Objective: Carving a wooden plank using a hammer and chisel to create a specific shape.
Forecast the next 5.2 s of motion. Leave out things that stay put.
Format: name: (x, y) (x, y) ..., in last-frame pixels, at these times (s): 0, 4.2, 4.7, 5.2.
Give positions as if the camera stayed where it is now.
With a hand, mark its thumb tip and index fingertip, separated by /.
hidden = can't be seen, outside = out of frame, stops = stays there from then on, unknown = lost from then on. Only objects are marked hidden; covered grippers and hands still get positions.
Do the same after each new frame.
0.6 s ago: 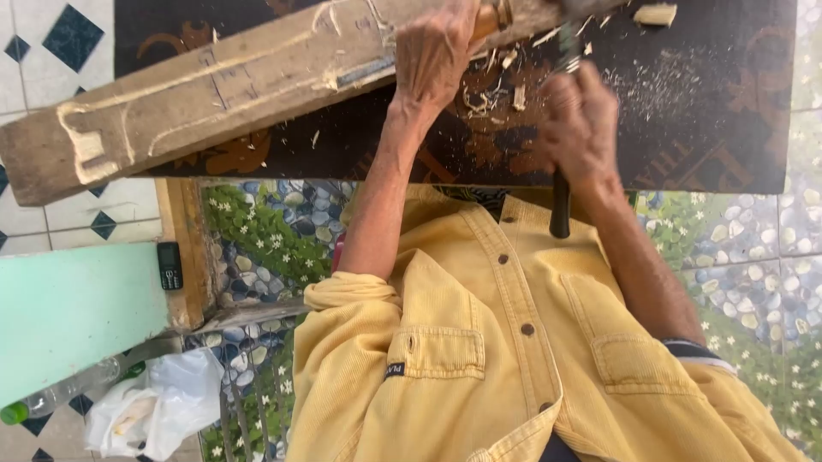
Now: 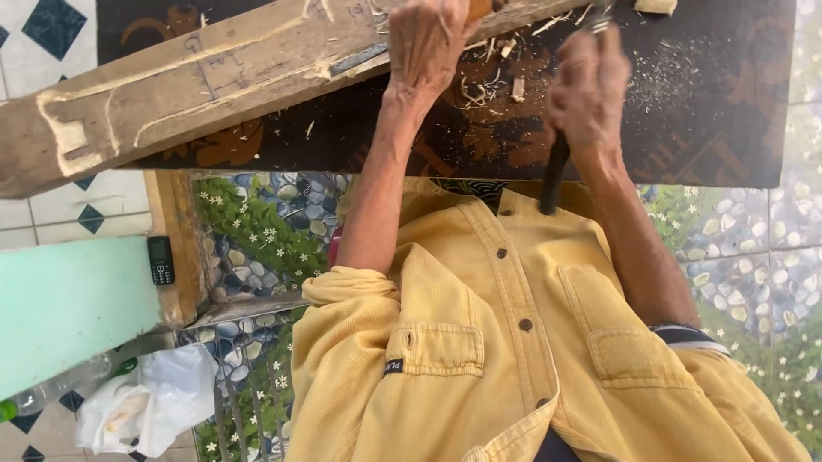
chisel with orange wooden handle: (421, 35) hidden hidden (347, 74)
claw hammer with black grip: (578, 87) (522, 87) stops
right hand: (575, 36)/(566, 49) (506, 61)/(506, 82) (503, 55)/(501, 71) (498, 54)/(499, 73)

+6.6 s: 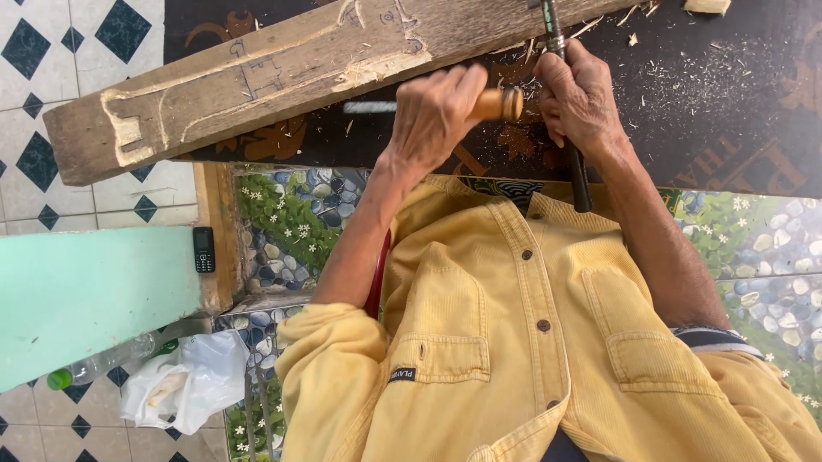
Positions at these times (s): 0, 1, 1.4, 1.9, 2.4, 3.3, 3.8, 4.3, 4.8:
chisel with orange wooden handle: (434, 105) (435, 44) (435, 40) (423, 36) (425, 35) (420, 41) (415, 41) stops
claw hammer with black grip: (564, 87) (564, 87) (644, 86) (621, 86) (557, 102) (554, 104) (593, 92) (584, 95) (527, 110)
left hand: (496, 90)/(471, 91) (496, 28)/(475, 4) (487, 22)/(462, 14) (481, 5)/(447, 24) (481, 16)/(450, 7) (481, 17)/outside unknown
right hand: (545, 55)/(542, 75) (544, 56)/(545, 75) (670, 21)/(638, 34) (616, 45)/(599, 57) (558, 67)/(555, 79) (542, 75)/(542, 94) (586, 57)/(572, 70) (560, 65)/(556, 73) (521, 78)/(523, 93)

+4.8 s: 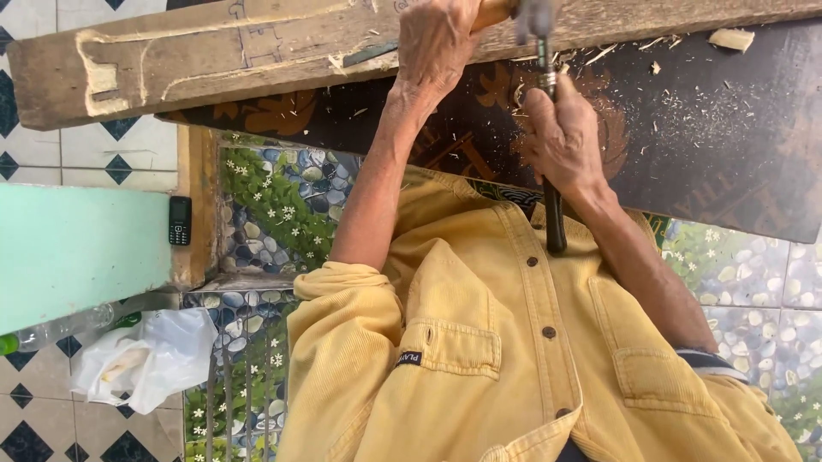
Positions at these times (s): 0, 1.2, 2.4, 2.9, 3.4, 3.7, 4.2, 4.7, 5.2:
chisel with orange wooden handle: (433, 32) (425, 33) (414, 34) (415, 36) (410, 34) (408, 38) (396, 34) (484, 48) (489, 57)
claw hammer with black grip: (548, 118) (539, 122) (578, 102) (596, 104) (551, 108) (623, 113) (651, 122) (702, 144) (729, 115)
long carved wooden plank: (360, 32) (360, 32) (360, 32) (360, 32) (360, 32) (388, 23) (389, 24) (446, 42) (446, 34)
left hand: (498, 17)/outside (479, 12)/outside (479, 16)/outside (473, 9)/outside outside/(443, 13) (490, 53)/outside (446, 73)/outside (517, 83)/outside (554, 32)/(549, 15)
right hand: (548, 85)/(546, 101) (539, 85)/(538, 105) (570, 73)/(560, 90) (592, 66)/(582, 84) (539, 80)/(534, 98) (605, 82)/(611, 102) (639, 96)/(635, 112) (693, 114)/(686, 129) (733, 83)/(705, 93)

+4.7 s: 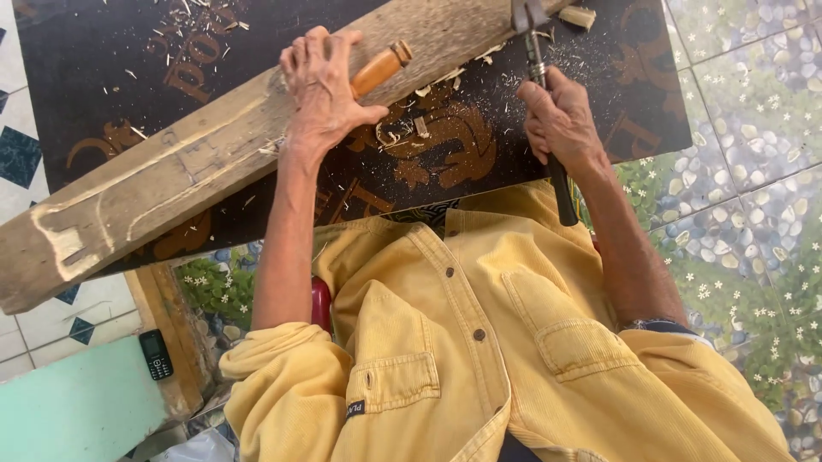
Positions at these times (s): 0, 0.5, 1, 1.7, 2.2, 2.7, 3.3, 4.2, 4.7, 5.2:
chisel with orange wooden handle: (340, 95) (349, 100) (352, 90) (353, 92) (347, 87) (118, 111) (244, 148) (267, 164) (260, 162) (254, 173)
claw hammer with black grip: (545, 105) (544, 77) (579, 70) (525, 81) (495, 108) (482, 114) (476, 117) stops
left hand: (385, 111)/(352, 39) (394, 59)/(380, 48) (390, 61)/(365, 44) (398, 48)/(373, 59) (387, 53)/(364, 49) (174, 94)/(167, 89) (272, 137)/(257, 131) (289, 150)/(277, 143) (277, 141)/(264, 130) (264, 139)/(262, 144)
right hand: (524, 84)/(527, 97) (531, 52)/(519, 67) (574, 25)/(557, 41) (506, 50)/(501, 67) (475, 92)/(477, 108) (460, 100)/(468, 114) stops

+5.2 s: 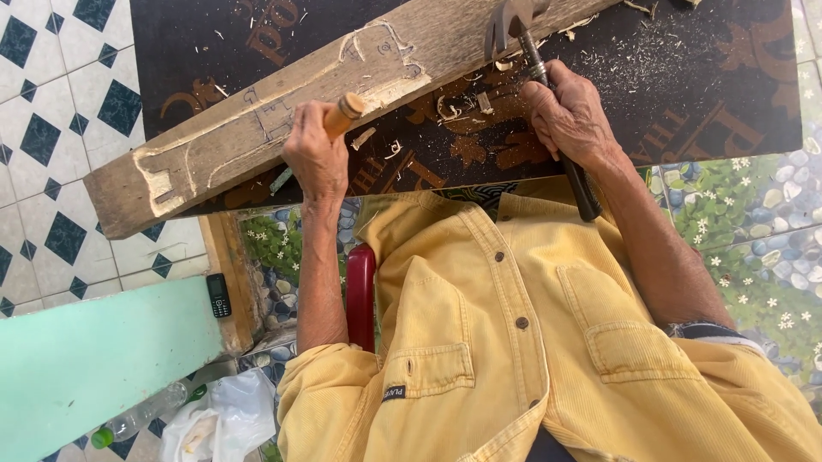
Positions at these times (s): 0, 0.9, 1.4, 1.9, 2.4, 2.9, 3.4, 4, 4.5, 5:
chisel with orange wooden handle: (317, 141) (455, 59) (442, 44) (446, 50) (445, 51) (438, 45) (439, 44) (438, 48) (439, 54) (445, 53)
claw hammer with black grip: (548, 105) (548, 105) (544, 101) (543, 99) (542, 101) (544, 103) (593, 79) (614, 59) (576, 82) (643, 66)
left hand: (329, 109)/(327, 113) (527, 49)/(509, 3) (500, 33)/outside (514, 32)/outside (508, 32)/outside (501, 22)/outside (499, 17)/outside (497, 28)/(463, 20) (492, 28)/(463, 16) (493, 23)/(470, 13)
right hand: (526, 83)/(534, 96) (521, 86)/(529, 100) (519, 85)/(530, 99) (517, 84)/(529, 98) (518, 85)/(529, 100) (519, 87)/(530, 101) (588, 51)/(571, 71) (604, 24)/(588, 32) (561, 56)/(566, 68) (638, 28)/(626, 46)

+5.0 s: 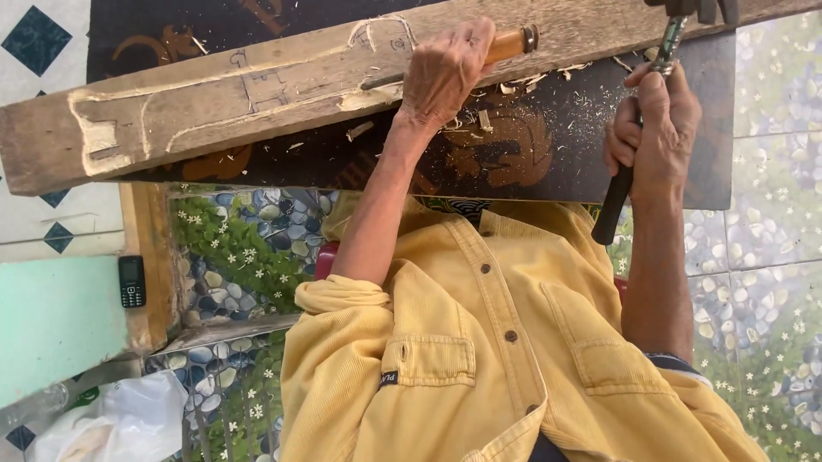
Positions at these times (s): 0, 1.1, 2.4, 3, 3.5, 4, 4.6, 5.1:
chisel with orange wooden handle: (448, 63) (439, 55) (435, 58) (425, 59) (459, 51) (453, 53) (445, 52) (438, 50)
claw hammer with black grip: (646, 109) (590, 106) (565, 120) (544, 125) (553, 128) stops
left hand: (498, 45)/(480, 31) (492, 38)/(470, 22) (489, 46)/(466, 15) (473, 42)/(455, 27) (522, 52)/outside (516, 39)/outside (503, 38)/(487, 10) (498, 24)/(477, 16)
right hand: (650, 75)/(632, 89) (582, 85)/(570, 93) (544, 101)/(542, 107) (533, 109)/(527, 123) (544, 108)/(536, 122) stops

